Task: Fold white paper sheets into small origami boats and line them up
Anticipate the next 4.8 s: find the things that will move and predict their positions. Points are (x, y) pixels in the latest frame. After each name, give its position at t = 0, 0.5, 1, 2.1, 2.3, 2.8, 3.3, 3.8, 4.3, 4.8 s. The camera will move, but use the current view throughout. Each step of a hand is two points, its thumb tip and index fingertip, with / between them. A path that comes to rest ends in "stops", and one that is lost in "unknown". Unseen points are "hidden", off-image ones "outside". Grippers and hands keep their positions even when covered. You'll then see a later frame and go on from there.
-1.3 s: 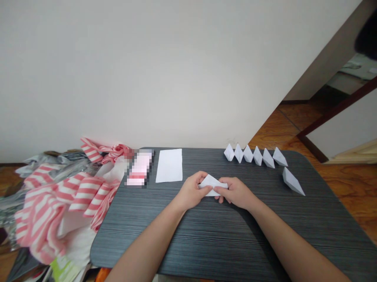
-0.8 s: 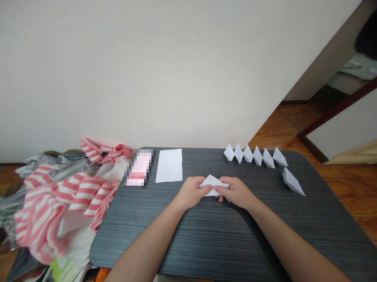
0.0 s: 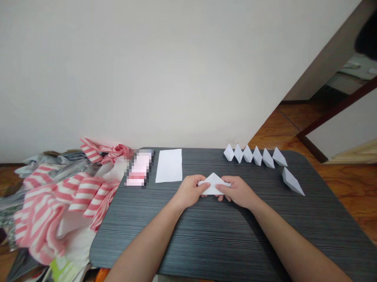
partly folded white paper boat: (213, 185) (212, 181) (212, 181) (212, 178) (212, 178) (210, 181) (210, 180) (212, 177) (215, 187) (216, 192)
left hand: (211, 184)/(211, 187) (208, 181)/(209, 182) (207, 180)/(208, 181) (204, 175)/(205, 175) (204, 176)/(204, 174) (210, 182)/(206, 174) (208, 180)/(205, 173) (203, 176)/(202, 171) (206, 179)/(206, 171) (208, 182)/(209, 172)
right hand: (218, 187)/(217, 192) (219, 184)/(219, 189) (221, 181)/(223, 188) (223, 179)/(224, 185) (223, 179)/(225, 185) (219, 182)/(219, 191) (221, 182)/(222, 190) (223, 181)/(223, 188) (223, 181)/(219, 174) (222, 184)/(219, 181)

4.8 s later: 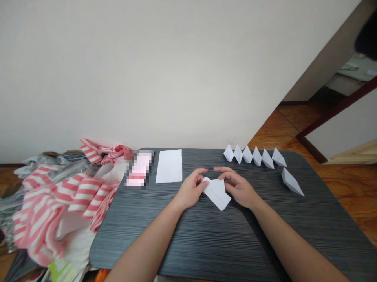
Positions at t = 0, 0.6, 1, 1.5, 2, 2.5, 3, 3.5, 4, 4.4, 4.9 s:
partly folded white paper boat: (217, 193) (215, 190) (217, 191) (214, 183) (213, 186) (212, 186) (210, 183) (209, 183) (210, 180) stops
left hand: (209, 182)/(209, 172) (208, 180)/(212, 181) (211, 184)/(211, 188) (207, 179)/(208, 182) (210, 182)/(210, 184) (211, 183)/(212, 184) (209, 180)/(210, 182) (209, 181)/(210, 183) (215, 190)/(214, 178) (211, 183)/(213, 180) (210, 183)/(212, 183)
right hand: (222, 184)/(219, 181) (221, 182)/(219, 180) (220, 182)/(215, 176) (221, 181)/(217, 175) (220, 183)/(215, 179) (220, 185)/(214, 178) (219, 194)/(211, 185) (219, 190)/(212, 188) (221, 182)/(219, 185) (222, 181)/(221, 186) (222, 181)/(220, 177)

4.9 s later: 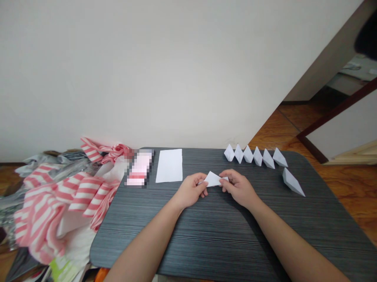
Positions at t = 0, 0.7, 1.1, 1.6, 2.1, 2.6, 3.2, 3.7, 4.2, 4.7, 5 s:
partly folded white paper boat: (212, 180) (212, 181) (212, 181) (212, 180) (211, 180) (212, 180) (211, 181) (212, 178) (213, 176) (218, 171) (214, 174)
left hand: (209, 183)/(212, 182) (211, 183)/(211, 183) (211, 183)/(211, 182) (211, 183)/(211, 182) (210, 182)/(210, 182) (211, 182)/(211, 182) (213, 186)/(212, 183) (211, 184)/(210, 179) (208, 180)/(205, 176) (203, 174)/(204, 178) (206, 177)/(209, 183)
right hand: (221, 181)/(220, 177) (218, 184)/(216, 177) (218, 183)/(220, 190) (217, 183)/(219, 190) (219, 180)/(220, 190) (217, 185)/(219, 190) (216, 186)/(219, 191) (219, 183)/(222, 188) (221, 181)/(223, 186) (225, 177)/(227, 183) (222, 180)/(223, 186)

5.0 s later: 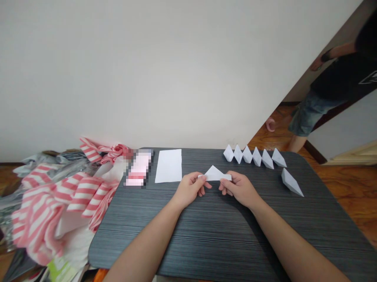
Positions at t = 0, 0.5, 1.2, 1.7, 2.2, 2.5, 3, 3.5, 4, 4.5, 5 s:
right hand: (221, 180)/(223, 186) (222, 180)/(223, 186) (222, 179)/(224, 186) (222, 178)/(224, 185) (220, 181)/(221, 188) (223, 179)/(224, 186) (221, 180)/(223, 187) (221, 180)/(222, 188) (220, 182)/(220, 180) stops

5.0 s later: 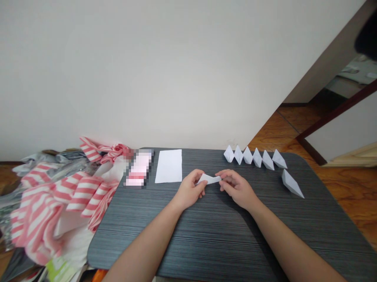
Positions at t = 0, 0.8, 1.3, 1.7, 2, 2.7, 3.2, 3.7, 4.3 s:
left hand: (207, 181)/(206, 178) (212, 187)/(213, 185) (212, 187)/(214, 188) (211, 186)/(214, 189) (210, 183)/(212, 186) (210, 183)/(213, 186) (210, 183)/(213, 188) (212, 186)/(212, 180) (210, 182)/(210, 178)
right hand: (222, 183)/(222, 180) (221, 182)/(219, 184) (221, 182)/(217, 186) (220, 182)/(219, 182) (220, 182)/(214, 179) (220, 182)/(215, 183) stops

